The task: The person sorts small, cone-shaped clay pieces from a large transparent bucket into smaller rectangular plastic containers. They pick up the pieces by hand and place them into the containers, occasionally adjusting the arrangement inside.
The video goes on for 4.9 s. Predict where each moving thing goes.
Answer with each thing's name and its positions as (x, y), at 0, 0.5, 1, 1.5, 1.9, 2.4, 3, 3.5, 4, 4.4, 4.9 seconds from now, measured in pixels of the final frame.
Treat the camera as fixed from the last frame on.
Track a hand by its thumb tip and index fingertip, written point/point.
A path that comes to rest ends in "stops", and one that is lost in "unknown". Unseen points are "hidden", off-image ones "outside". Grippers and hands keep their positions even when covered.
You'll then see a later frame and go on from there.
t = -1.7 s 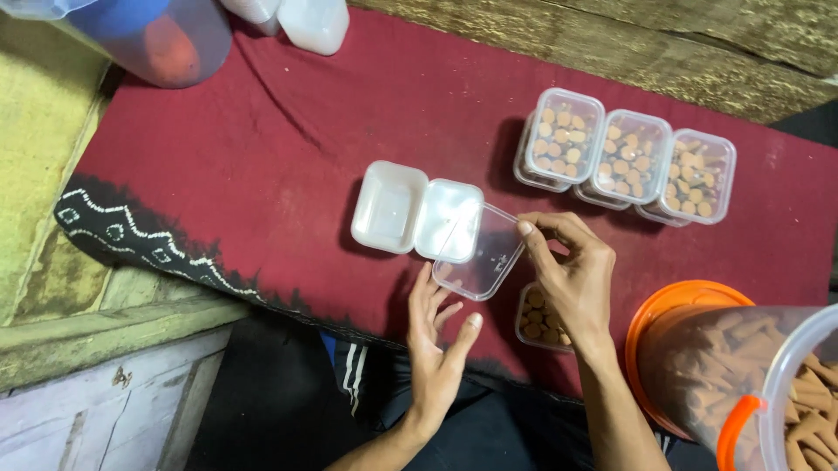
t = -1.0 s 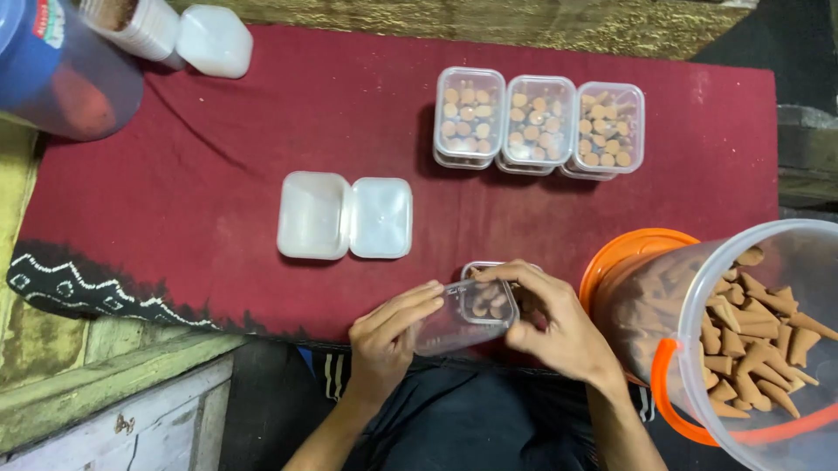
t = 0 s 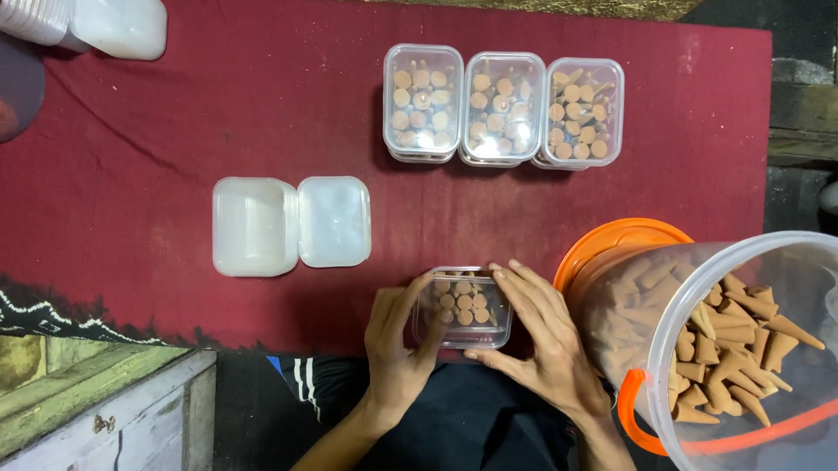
clear plastic lid: (462, 309) (469, 297) (464, 299) (461, 298) (466, 302) (464, 343) (487, 335) (469, 315) (468, 323) (458, 318) (466, 332)
plastic container filled with clay cones: (462, 306) (469, 302) (464, 304) (463, 304) (468, 308) (466, 345) (488, 336) (470, 317) (469, 324) (459, 321) (466, 334)
left hand: (446, 312)/(429, 279) (431, 292)/(434, 265) (432, 303)/(437, 264) (438, 303)/(434, 261) (451, 319)/(439, 271) (431, 377)/(447, 373) (465, 343)/(475, 296) (456, 332)/(453, 276) (451, 326)/(422, 254) (426, 298)/(444, 287) (444, 309)/(457, 275)
right hand: (467, 356)/(498, 274) (476, 337)/(500, 258) (473, 323)/(495, 264) (472, 322)/(492, 259) (465, 331)/(494, 264) (501, 375)/(471, 287) (527, 317)/(504, 290) (479, 336)/(483, 270) (491, 317)/(475, 283) (491, 299)/(477, 277) (492, 305)/(476, 288)

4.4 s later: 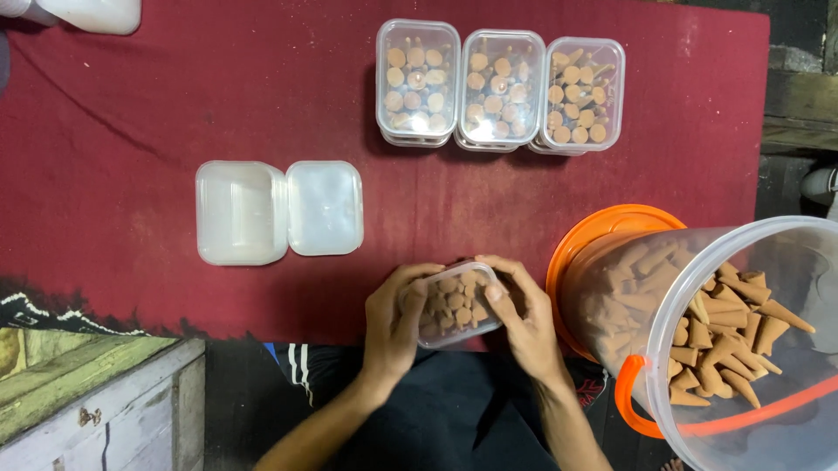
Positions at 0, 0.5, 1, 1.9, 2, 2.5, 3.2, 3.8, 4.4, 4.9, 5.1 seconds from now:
clear plastic lid: (456, 305) (464, 319) (451, 319) (471, 337) (467, 339) (472, 337) (466, 324) (481, 366) (463, 386) (473, 334) (456, 310)
plastic container filled with clay cones: (456, 307) (464, 321) (451, 320) (471, 339) (467, 340) (472, 339) (466, 325) (476, 382) (463, 353) (473, 331) (456, 312)
left hand: (424, 285)/(441, 273) (443, 296)/(454, 261) (420, 292)/(437, 267) (461, 318)/(465, 283) (458, 307)/(470, 279) (460, 321)/(452, 260) (445, 290)/(455, 255) (443, 396)/(474, 360) (412, 398)/(452, 368) (447, 369)/(463, 311) (437, 351)/(447, 296)
right hand: (489, 286)/(474, 263) (491, 292)/(474, 275) (473, 305)/(453, 267) (500, 301)/(463, 278) (493, 300)/(460, 277) (484, 303)/(456, 292) (495, 304)/(472, 253) (473, 308)/(454, 305) (520, 397)/(498, 379) (519, 393)/(499, 340) (487, 351)/(474, 285)

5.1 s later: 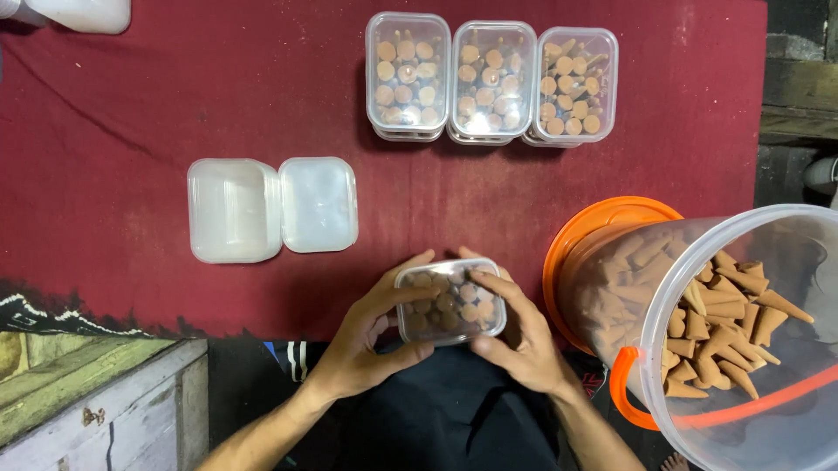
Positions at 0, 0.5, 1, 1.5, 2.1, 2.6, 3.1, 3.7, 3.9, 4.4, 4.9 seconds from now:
clear plastic lid: (450, 302) (446, 321) (446, 327) (445, 327) (445, 321) (462, 276) (453, 264) (426, 202) (419, 191) (408, 188) (409, 187)
plastic container filled with clay cones: (450, 305) (446, 323) (446, 329) (445, 328) (445, 323) (462, 279) (452, 267) (427, 205) (419, 194) (409, 190) (410, 189)
left hand: (432, 344)/(441, 289) (434, 365)/(448, 278) (412, 363)/(433, 284) (411, 295)/(441, 282) (423, 273)/(438, 270) (447, 309)/(408, 243) (464, 310)/(418, 227) (429, 258)/(383, 203) (425, 255)/(380, 202) (416, 249)/(370, 196) (394, 289)/(340, 238)
right hand: (482, 343)/(469, 277) (454, 364)/(449, 285) (477, 362)/(465, 286) (483, 300)/(466, 287) (465, 305)/(447, 287) (509, 286)/(502, 285) (450, 301)/(472, 250) (432, 244)/(448, 196) (428, 234)/(441, 184) (416, 232)/(430, 180) (405, 251)/(437, 189)

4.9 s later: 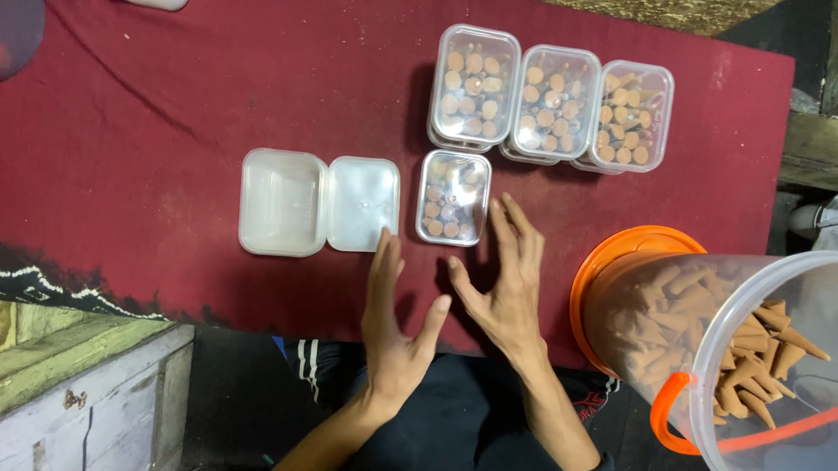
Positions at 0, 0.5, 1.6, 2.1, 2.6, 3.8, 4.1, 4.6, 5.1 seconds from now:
empty clear plastic container: (281, 201) (281, 201) (295, 208) (290, 213) (291, 218) (475, 274) (510, 307) (500, 321) (496, 317)
left hand: (443, 297)/(392, 242) (294, 289)/(242, 270) (300, 278)/(246, 244) (318, 289)/(226, 258) (307, 300)/(212, 274) (476, 319)/(420, 281) (483, 342)/(458, 272) (481, 350)/(480, 258) (488, 345)/(490, 270)
right hand: (450, 260)/(492, 203) (398, 267)/(397, 258) (310, 246)/(320, 237) (314, 250)/(322, 242) (319, 249)/(325, 237) (514, 332)/(500, 323) (521, 365)/(571, 268) (503, 349)/(548, 287) (502, 340)/(537, 277)

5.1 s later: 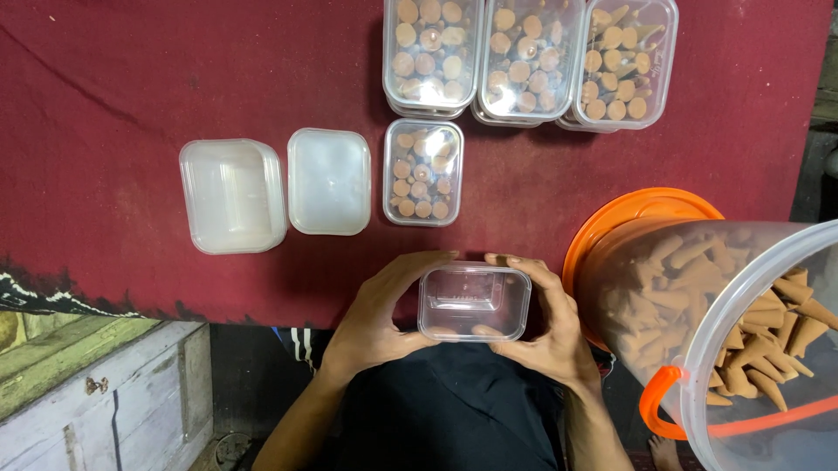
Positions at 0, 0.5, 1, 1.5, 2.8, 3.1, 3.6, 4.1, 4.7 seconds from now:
empty clear plastic container: (474, 302) (476, 301) (455, 292) stops
left hand: (458, 337)/(453, 258) (445, 322)/(431, 244) (449, 330)/(427, 263) (376, 327)/(335, 278) (238, 236)/(169, 199) (244, 240)/(173, 201) (237, 252)/(158, 215) (308, 306)/(315, 308) (570, 407)/(561, 387)
right hand: (476, 329)/(510, 261) (488, 329)/(492, 260) (462, 329)/(479, 290) (435, 351)/(471, 254) (312, 257)/(299, 133) (312, 242)/(303, 133) (298, 254)/(305, 131) (431, 278)/(440, 230) outside/(792, 456)

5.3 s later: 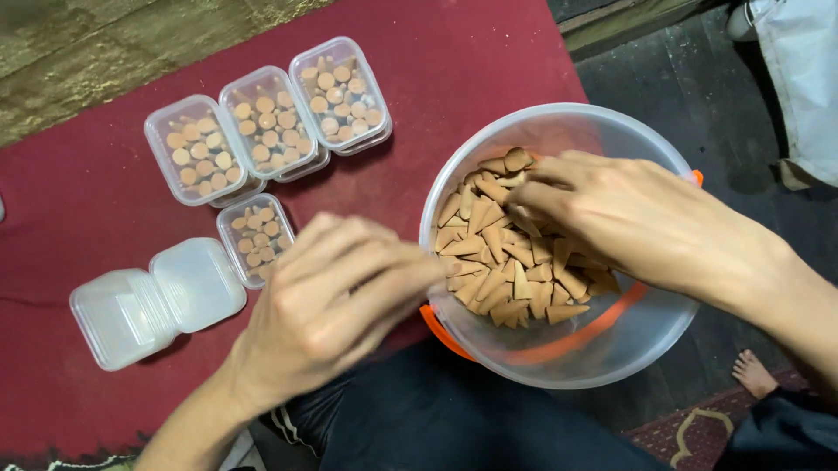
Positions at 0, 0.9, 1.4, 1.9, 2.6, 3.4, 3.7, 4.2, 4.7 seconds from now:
tan clay cone: hidden hidden (498, 238) (445, 229) (371, 266) (284, 326) (285, 310) (273, 309) hidden
tan clay cone: hidden hidden hidden hidden hidden (303, 399) (311, 312) (312, 304) (303, 306)
left hand: (439, 297)/(440, 266) (472, 246)/(472, 218) (487, 271)/(475, 239) (412, 241)/(408, 229) (347, 273)/(320, 266) (275, 333)/(279, 321) (273, 316)/(284, 314) (247, 310)/(261, 305) (278, 311)/(273, 305)
right hand: (584, 222)/(520, 191) (503, 220)/(500, 216) (510, 251)/(485, 235) (524, 260)/(498, 239) (535, 236)/(514, 236) (329, 432)/(305, 401) (321, 317)/(323, 321) (317, 305)/(322, 313) (314, 308)/(316, 311)

